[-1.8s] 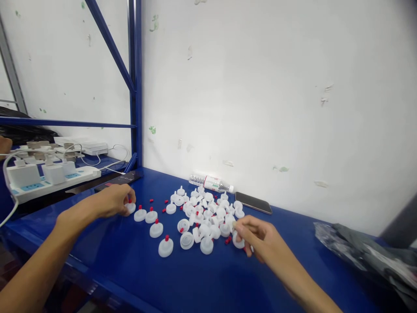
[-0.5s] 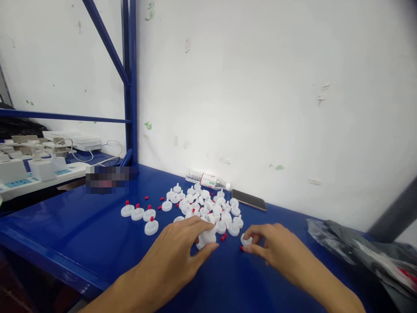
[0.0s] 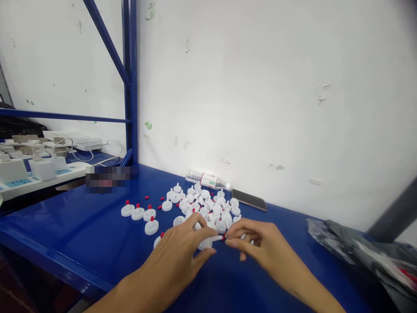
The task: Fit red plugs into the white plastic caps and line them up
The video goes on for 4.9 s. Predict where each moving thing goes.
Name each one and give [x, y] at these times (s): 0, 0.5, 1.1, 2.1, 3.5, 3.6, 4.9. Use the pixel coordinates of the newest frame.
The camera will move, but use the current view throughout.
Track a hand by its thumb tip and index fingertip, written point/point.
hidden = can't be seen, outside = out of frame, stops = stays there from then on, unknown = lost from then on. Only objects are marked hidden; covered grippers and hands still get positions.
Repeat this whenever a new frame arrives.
white plastic cap: [207, 243] [218, 251] [166, 195] [115, 211] stops
small red plug: [224, 237] [229, 243] [171, 186] [114, 203] stops
white plastic cap: [221, 226] [221, 226] [221, 226] [222, 227] [213, 235] [210, 231] [206, 236]
small red plug: hidden hidden hidden hidden [240, 248] [240, 248] [229, 248]
left hand: [208, 249]/[219, 241] [219, 265]/[233, 242] [172, 197]/[171, 186] [121, 194]/[126, 190] [207, 241]/[224, 224] [202, 237]/[218, 224] [202, 242]/[215, 228]
right hand: [227, 240]/[226, 241] [224, 250]/[231, 244] [228, 235]/[235, 238] [227, 236]/[219, 226] [229, 224]/[226, 231] [237, 232]/[236, 238] [235, 248]/[226, 251]

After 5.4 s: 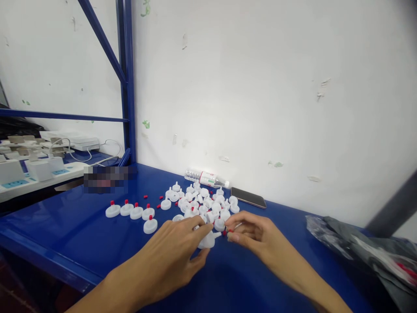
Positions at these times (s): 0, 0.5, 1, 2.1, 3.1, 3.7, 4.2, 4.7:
white plastic cap: [207, 239] [213, 244] [215, 246] [133, 177] [125, 197] stops
small red plug: [230, 230] [227, 237] [225, 237] [136, 170] [125, 190] stops
white plastic cap: [201, 241] [201, 241] [201, 241] [201, 241] [202, 242] [222, 246] [216, 253] [215, 260]
left hand: [202, 246]/[213, 236] [207, 252]/[217, 245] [210, 256]/[229, 217] [138, 177]/[141, 168] [132, 183]/[136, 173] [192, 239]/[204, 236] [206, 243]/[213, 244] [217, 256]/[227, 265]
right hand: [228, 234]/[225, 231] [222, 241]/[224, 240] [220, 242]/[223, 241] [227, 220]/[228, 212] [211, 248]/[200, 234] [224, 241]/[222, 242] [217, 260]/[210, 225] [216, 268]/[207, 221]

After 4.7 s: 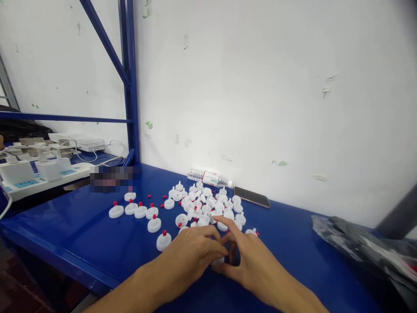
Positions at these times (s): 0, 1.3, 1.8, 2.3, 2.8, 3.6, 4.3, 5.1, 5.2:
white plastic cap: [218, 259] [144, 198] stops
left hand: [220, 256]/[231, 264] [148, 189]/[148, 191] [144, 194]/[146, 193] [152, 188]/[152, 191] [155, 193]/[157, 196] [149, 199]/[159, 198] [170, 194]/[174, 196] [168, 199]/[175, 202] [168, 199]/[174, 202]
right hand: [220, 267]/[211, 220] [219, 259]/[209, 224] [218, 259]/[209, 228] [219, 258]/[209, 229] [219, 259]/[208, 230] [218, 259]/[208, 234] [219, 259]/[207, 236] stops

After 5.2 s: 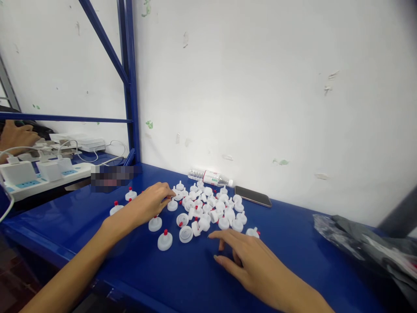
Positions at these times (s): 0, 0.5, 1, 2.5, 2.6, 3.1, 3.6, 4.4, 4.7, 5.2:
white plastic cap: [172, 205] [172, 209] [173, 210] [224, 243] [225, 243] [222, 240] [125, 233] [142, 224] stops
small red plug: hidden hidden hidden [218, 231] [219, 232] [218, 228] [181, 221] [142, 214] stops
white plastic cap: hidden hidden hidden hidden hidden hidden [204, 224] [204, 224] [204, 224] [211, 231]
left hand: [169, 198]/[175, 201] [169, 201]/[173, 204] [171, 202]/[175, 206] [224, 227]/[227, 230] [226, 229]/[230, 233] [223, 227]/[225, 226] [129, 224]/[130, 224] [144, 220]/[145, 218] [138, 222]/[144, 219] [174, 221]/[176, 217]
right hand: [220, 257]/[208, 237] [220, 258]/[210, 244] [220, 259]/[210, 249] [215, 251]/[212, 236] [215, 250]/[212, 236] [220, 239]/[218, 213] [230, 220]/[222, 216] [226, 234]/[217, 231] [220, 241]/[206, 222] [218, 241]/[209, 223]

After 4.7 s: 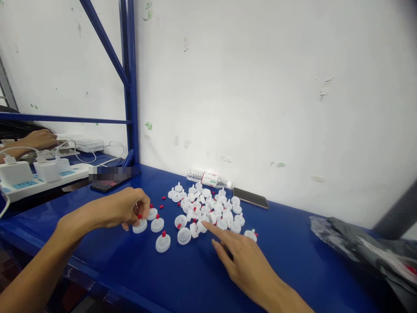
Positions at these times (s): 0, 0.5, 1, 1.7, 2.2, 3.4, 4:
white plastic cap: [202, 226] [209, 232] [220, 238] [223, 234] [217, 235] stops
white plastic cap: hidden hidden hidden hidden [205, 222] [195, 210] [219, 223]
left hand: [137, 224]/[142, 221] [172, 223]/[175, 219] [190, 237]/[196, 236] [200, 229]/[204, 230] [194, 227]/[214, 227] [195, 216]/[199, 204] [195, 245]/[202, 231]
right hand: [218, 243]/[204, 224] [216, 242]/[207, 224] [218, 239]/[221, 243] [224, 234]/[225, 239] [216, 242]/[213, 238] [202, 257]/[194, 239] [216, 228]/[217, 219]

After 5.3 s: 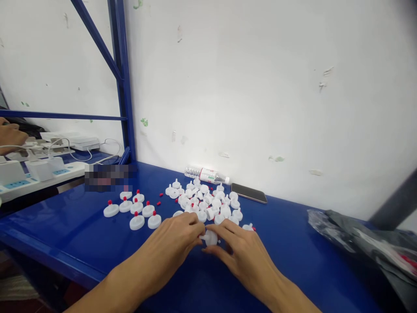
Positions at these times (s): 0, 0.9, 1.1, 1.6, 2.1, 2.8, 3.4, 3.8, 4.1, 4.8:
white plastic cap: [210, 237] [213, 234] [180, 213] [111, 221] [121, 220] [126, 218] [128, 218] [128, 217] [128, 217] hidden
small red plug: hidden [212, 227] hidden hidden hidden hidden hidden [128, 209] [128, 209] hidden
left hand: [199, 238]/[200, 241] [213, 226]/[218, 227] [185, 207]/[186, 206] [118, 206]/[117, 214] [123, 210]/[122, 216] [127, 213]/[128, 215] [131, 215]/[132, 216] [146, 195]/[146, 198] [171, 276]/[181, 285] [167, 219]/[160, 230]
right hand: [206, 247]/[203, 228] [208, 236]/[204, 225] [215, 224]/[206, 213] [216, 223]/[207, 221] [214, 224]/[204, 228] [212, 227]/[204, 237] [209, 233]/[203, 251] [209, 232]/[203, 252] [209, 233]/[203, 253] [236, 215]/[236, 218]

